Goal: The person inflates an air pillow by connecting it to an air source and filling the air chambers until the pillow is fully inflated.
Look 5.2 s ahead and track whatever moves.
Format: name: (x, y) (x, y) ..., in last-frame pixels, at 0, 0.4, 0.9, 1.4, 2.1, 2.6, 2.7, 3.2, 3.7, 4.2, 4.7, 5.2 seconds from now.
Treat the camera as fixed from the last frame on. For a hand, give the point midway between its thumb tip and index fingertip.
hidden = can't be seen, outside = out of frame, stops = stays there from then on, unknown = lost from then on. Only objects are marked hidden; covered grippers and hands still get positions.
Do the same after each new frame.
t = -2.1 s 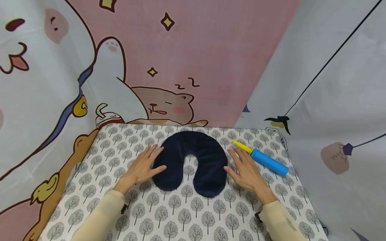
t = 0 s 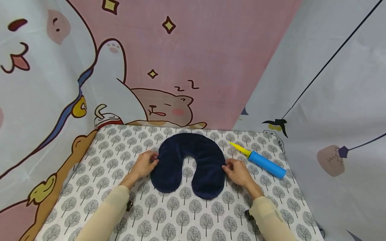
left hand: (162, 158) (162, 158) (159, 151) (157, 142) (160, 141) (169, 158) (172, 163) (179, 178) (182, 182) (179, 181) stops
right hand: (228, 165) (228, 167) (225, 173) (215, 183) (212, 186) (218, 169) (219, 167) (221, 159) (218, 158) stops

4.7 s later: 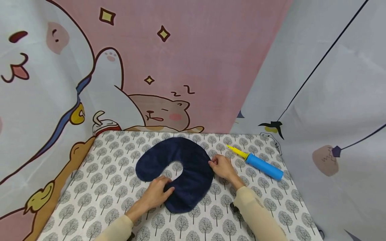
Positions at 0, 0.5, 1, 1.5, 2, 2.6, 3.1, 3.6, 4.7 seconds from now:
navy U-shaped inflatable neck pillow: (187, 155) (187, 155) (189, 159) (190, 164) stops
left hand: (177, 186) (175, 183) (170, 177) (162, 174) (163, 174) (193, 183) (202, 191) (200, 195) (196, 190)
right hand: (215, 163) (215, 163) (216, 169) (212, 181) (211, 183) (215, 185) (214, 187) (214, 186) (207, 183)

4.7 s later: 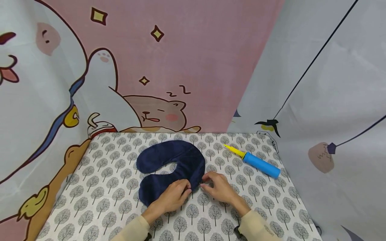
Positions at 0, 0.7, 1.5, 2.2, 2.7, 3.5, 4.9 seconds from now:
left hand: (194, 191) (195, 191) (189, 199) (174, 208) (191, 192) (199, 189) (189, 192)
right hand: (205, 183) (204, 185) (210, 181) (210, 177) (210, 178) (210, 177) (211, 161)

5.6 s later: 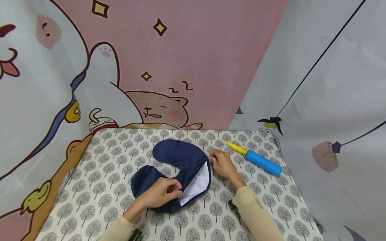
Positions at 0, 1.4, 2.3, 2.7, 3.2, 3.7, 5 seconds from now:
left hand: (185, 193) (190, 176) (185, 174) (186, 175) (194, 179) (198, 176) (198, 174)
right hand: (214, 158) (210, 177) (198, 180) (199, 179) (200, 177) (199, 176) (200, 172)

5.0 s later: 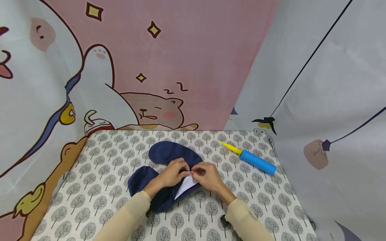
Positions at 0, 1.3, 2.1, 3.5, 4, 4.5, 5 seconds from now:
right hand: (196, 172) (197, 169) (207, 164) (257, 159) (257, 158) (257, 159) (250, 161)

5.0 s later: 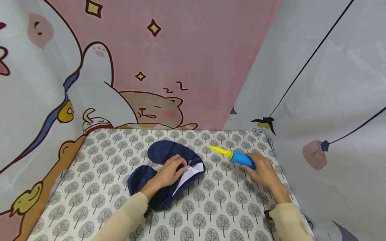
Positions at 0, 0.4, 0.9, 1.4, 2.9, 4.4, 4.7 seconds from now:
blue hand pump with yellow nozzle: (242, 159) (230, 167) (228, 168) stops
left hand: (191, 168) (191, 167) (191, 166) (190, 165) (190, 162) (214, 166) (214, 165)
right hand: (249, 160) (236, 168) (234, 169) (234, 169) (232, 168) (231, 167) (235, 167)

